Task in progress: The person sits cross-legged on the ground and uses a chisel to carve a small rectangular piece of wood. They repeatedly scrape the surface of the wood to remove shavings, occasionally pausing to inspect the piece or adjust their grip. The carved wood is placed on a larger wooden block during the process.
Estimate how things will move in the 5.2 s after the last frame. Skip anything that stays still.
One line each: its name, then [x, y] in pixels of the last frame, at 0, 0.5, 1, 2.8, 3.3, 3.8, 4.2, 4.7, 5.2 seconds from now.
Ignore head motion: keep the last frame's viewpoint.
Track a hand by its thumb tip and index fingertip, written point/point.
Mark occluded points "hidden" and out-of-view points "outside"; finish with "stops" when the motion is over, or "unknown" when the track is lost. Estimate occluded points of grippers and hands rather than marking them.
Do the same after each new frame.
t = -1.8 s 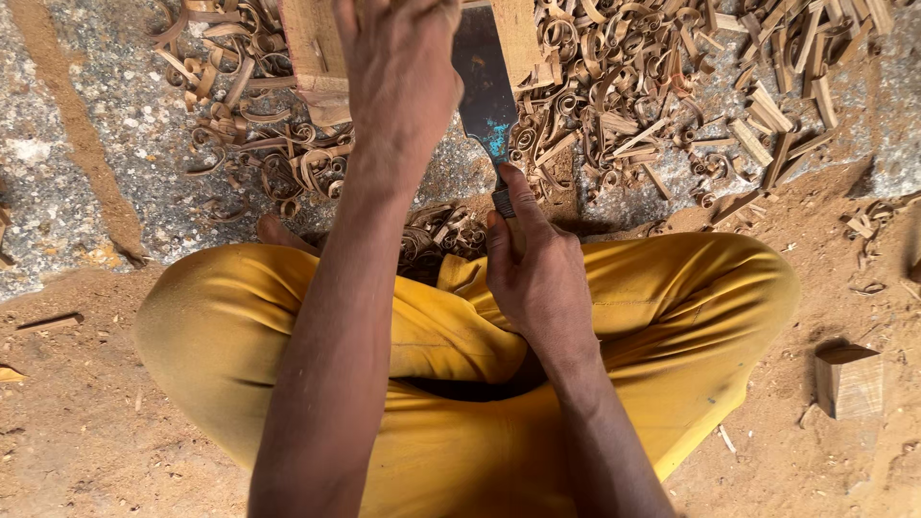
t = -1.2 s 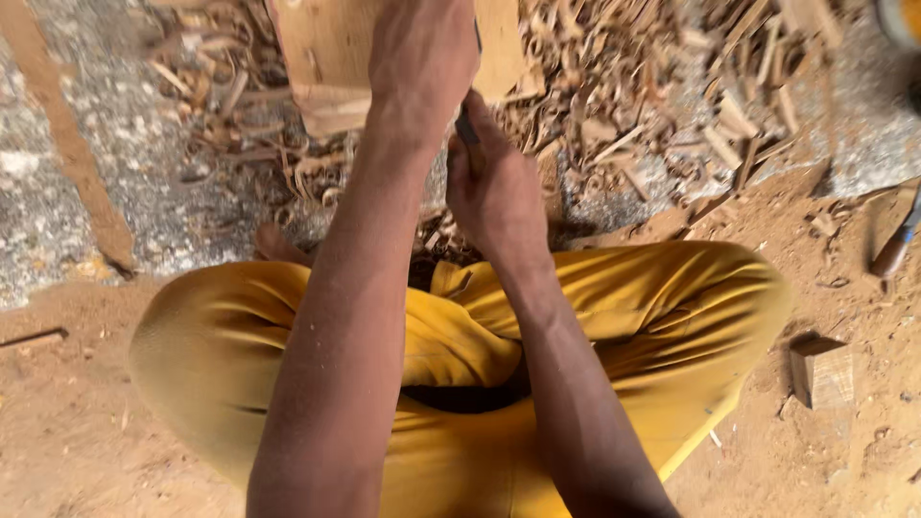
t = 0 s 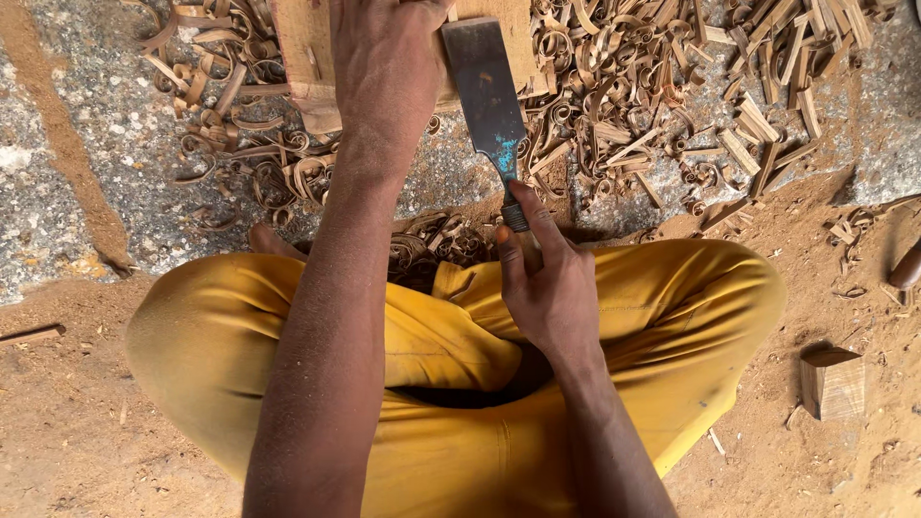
wide chisel with blue-stained blade: [505, 155] [482, 104] [464, 67] [526, 163] [506, 153] [493, 160] [494, 156] [493, 154] [485, 147]
left hand: [431, 21]/[440, 4] [425, 55]/[451, 2] [414, 19]/outside [441, 31]/outside [441, 48]/outside [446, 50]/[444, 1] [441, 46]/[438, 20] [448, 46]/[439, 22] [491, 114]/[495, 56]
right hand: [500, 232]/[517, 184] [480, 178]/[491, 124] [465, 139]/[480, 90] [521, 238]/[542, 187] [503, 232]/[522, 180] [493, 237]/[508, 187] [493, 237]/[508, 185] [495, 235]/[509, 178] [487, 226]/[509, 174]

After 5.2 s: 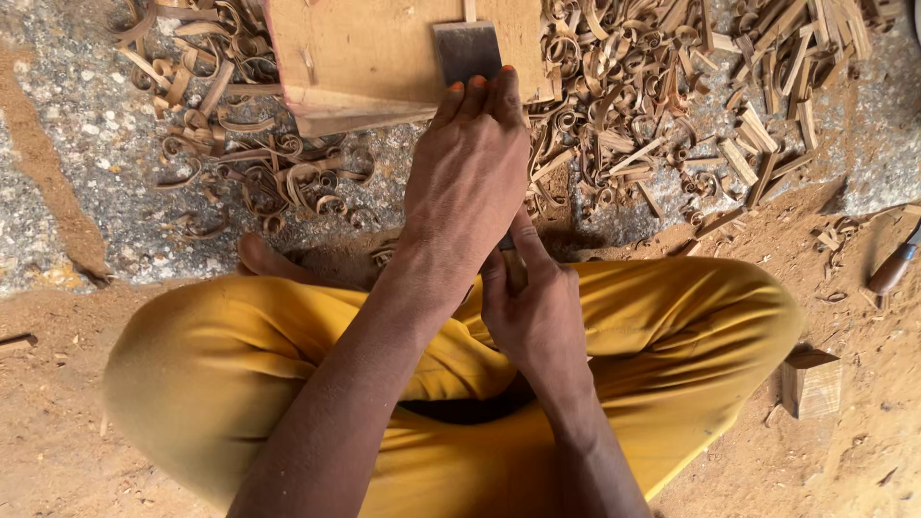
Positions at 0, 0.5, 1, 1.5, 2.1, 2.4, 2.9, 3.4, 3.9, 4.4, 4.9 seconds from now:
wide chisel with blue-stained blade: [489, 165] [482, 118] [550, 134] [515, 182] [501, 164] [497, 157] [481, 111] [545, 149] [522, 180] [514, 172] [500, 120]
thin pale shaved wood strip: [469, 10] outside outside [470, 7] [466, 3] outside outside outside hidden hidden hidden
left hand: [496, 128]/[503, 68] [471, 31]/outside [434, 64]/outside [434, 45]/outside [422, 46]/outside [430, 43]/outside [471, 62]/[488, 29] [447, 57]/outside [440, 50]/outside [441, 45]/outside [465, 77]/[480, 25]
right hand: [491, 252]/[515, 196] [475, 151]/[485, 91] [533, 209]/[555, 167] [508, 262]/[527, 213] [493, 248]/[513, 199] [496, 235]/[511, 186] [473, 179]/[493, 112] [526, 218]/[549, 175] [516, 255]/[535, 211] [508, 252]/[528, 202] [490, 205]/[503, 150]

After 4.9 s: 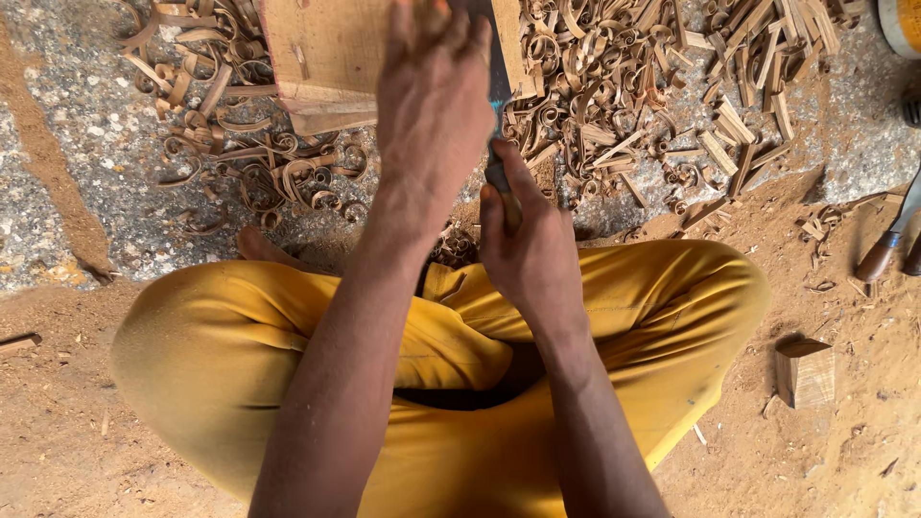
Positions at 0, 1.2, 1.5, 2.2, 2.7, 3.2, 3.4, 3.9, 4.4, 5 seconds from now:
wide chisel with blue-stained blade: [497, 108] [537, 165] [528, 166] [511, 152] [495, 97] [523, 94] [556, 153] [534, 176] [526, 176] [518, 161]
thin pale shaved wood strip: hidden hidden [469, 16] hidden hidden outside outside [466, 6] [468, 16] [439, 18]
left hand: [461, 73]/[474, 22] [459, 41]/[476, 4] [432, 58]/outside unknown
right hand: [489, 191]/[500, 137] [533, 236]/[553, 195] [525, 242]/[543, 196] [512, 231]/[522, 181] [487, 161]/[503, 108] [509, 168]/[520, 121] [541, 225]/[547, 185] [527, 253]/[538, 209] [519, 254]/[530, 211] [511, 235]/[529, 192]

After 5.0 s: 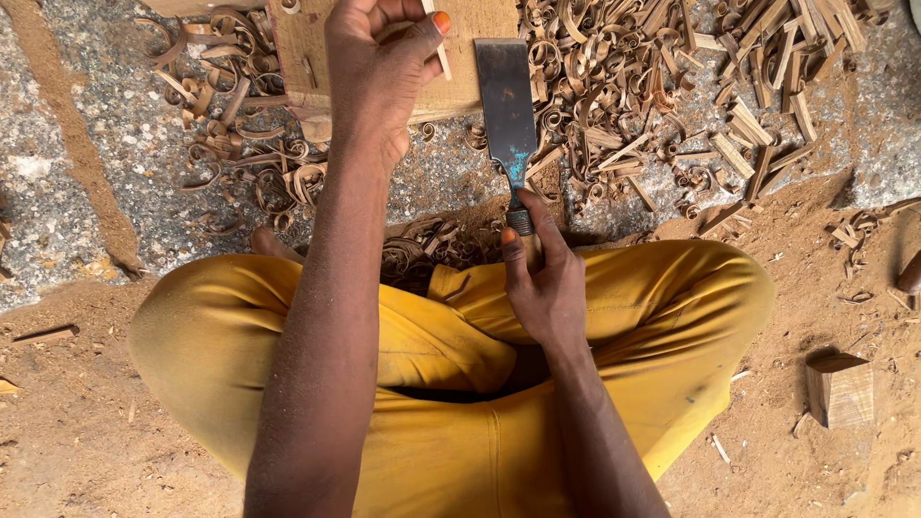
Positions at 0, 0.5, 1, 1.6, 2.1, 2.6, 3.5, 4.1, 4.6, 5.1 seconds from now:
thin pale shaved wood strip: [436, 37] [444, 40] [431, 58] [434, 58] [409, 51] outside [18, 231] [461, 27] outside [468, 8]
left hand: [443, 20]/[427, 0] [425, 19]/outside [422, 18]/[419, 10] [417, 13]/[420, 14] [392, 19]/[398, 3] outside outside [460, 79]/[463, 55] [456, 51]/[455, 13] [441, 46]/[463, 1]

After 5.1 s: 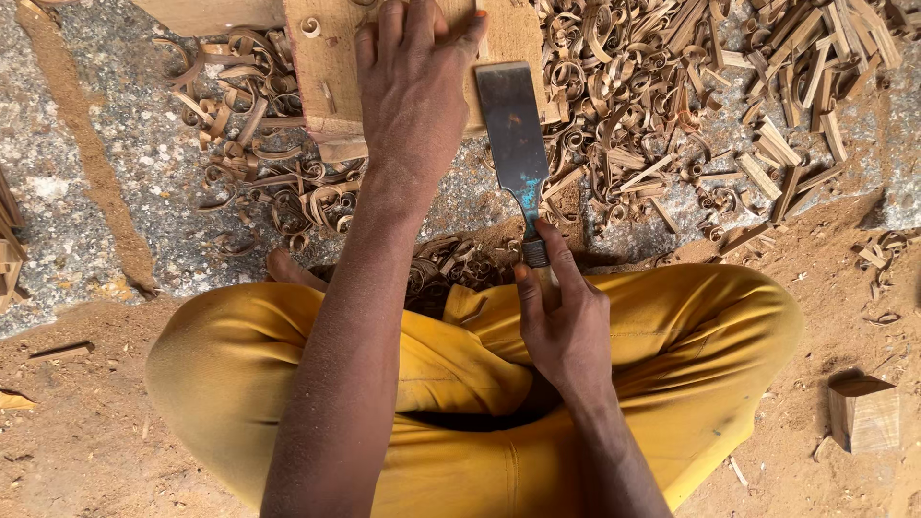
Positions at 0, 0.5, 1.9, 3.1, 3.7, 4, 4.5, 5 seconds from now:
wide chisel with blue-stained blade: [527, 193] [512, 150] [535, 252] [535, 274] [868, 349] [857, 332] [858, 325] [867, 327]
thin pale shaved wood strip: [482, 26] hidden [355, 73] hidden hidden hidden hidden hidden
left hand: [452, 65]/[476, 17] [446, 74]/[480, 8] [335, 38]/outside [198, 429]/[214, 390] outside [698, 517]/[710, 503] [689, 505]/[678, 491] [726, 402]/[713, 412]
right hand: [524, 271]/[547, 225] [509, 232]/[523, 180] [531, 322]/[550, 278] [533, 354]/[548, 304] [827, 405]/[847, 369] [823, 394]/[839, 359] [824, 383]/[837, 348] [825, 388]/[840, 349]

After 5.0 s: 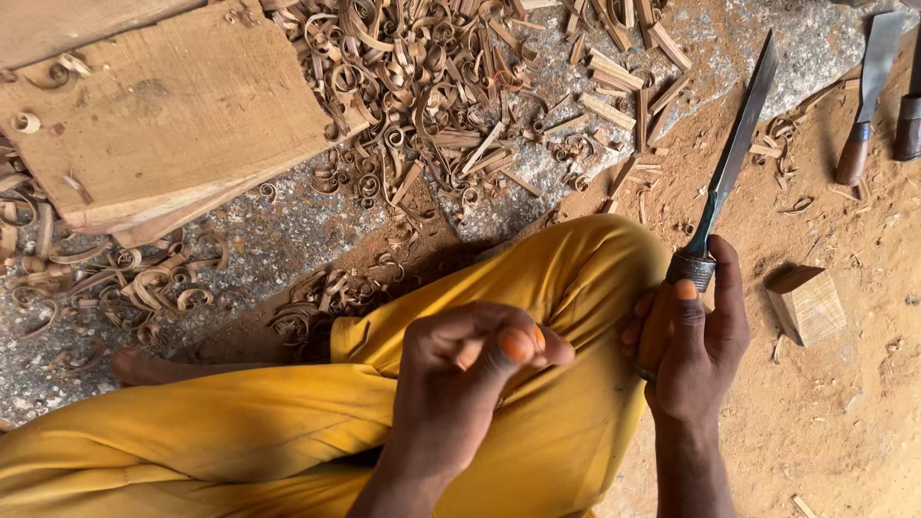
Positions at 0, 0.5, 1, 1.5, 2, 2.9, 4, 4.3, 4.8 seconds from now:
wide chisel with blue-stained blade: [712, 210] [735, 211] [746, 217] [747, 217] [750, 214] [747, 220] [746, 223] [749, 215] [744, 216]
short rough wood strip: hidden hidden hidden outside outside [321, 146] hidden hidden hidden
left hand: [527, 337]/[532, 348] outside/[482, 11] outside outside outside [329, 163]/[318, 116] [320, 190]/[331, 179] [324, 200]/[333, 178] [237, 206]/[137, 103]
right hand: [687, 284]/[704, 240] [698, 289]/[719, 244] [702, 288]/[729, 248] [704, 288]/[729, 247] [705, 283]/[731, 240] [700, 294]/[731, 248] [702, 296]/[735, 251] [704, 293]/[736, 248] [694, 293]/[726, 248]

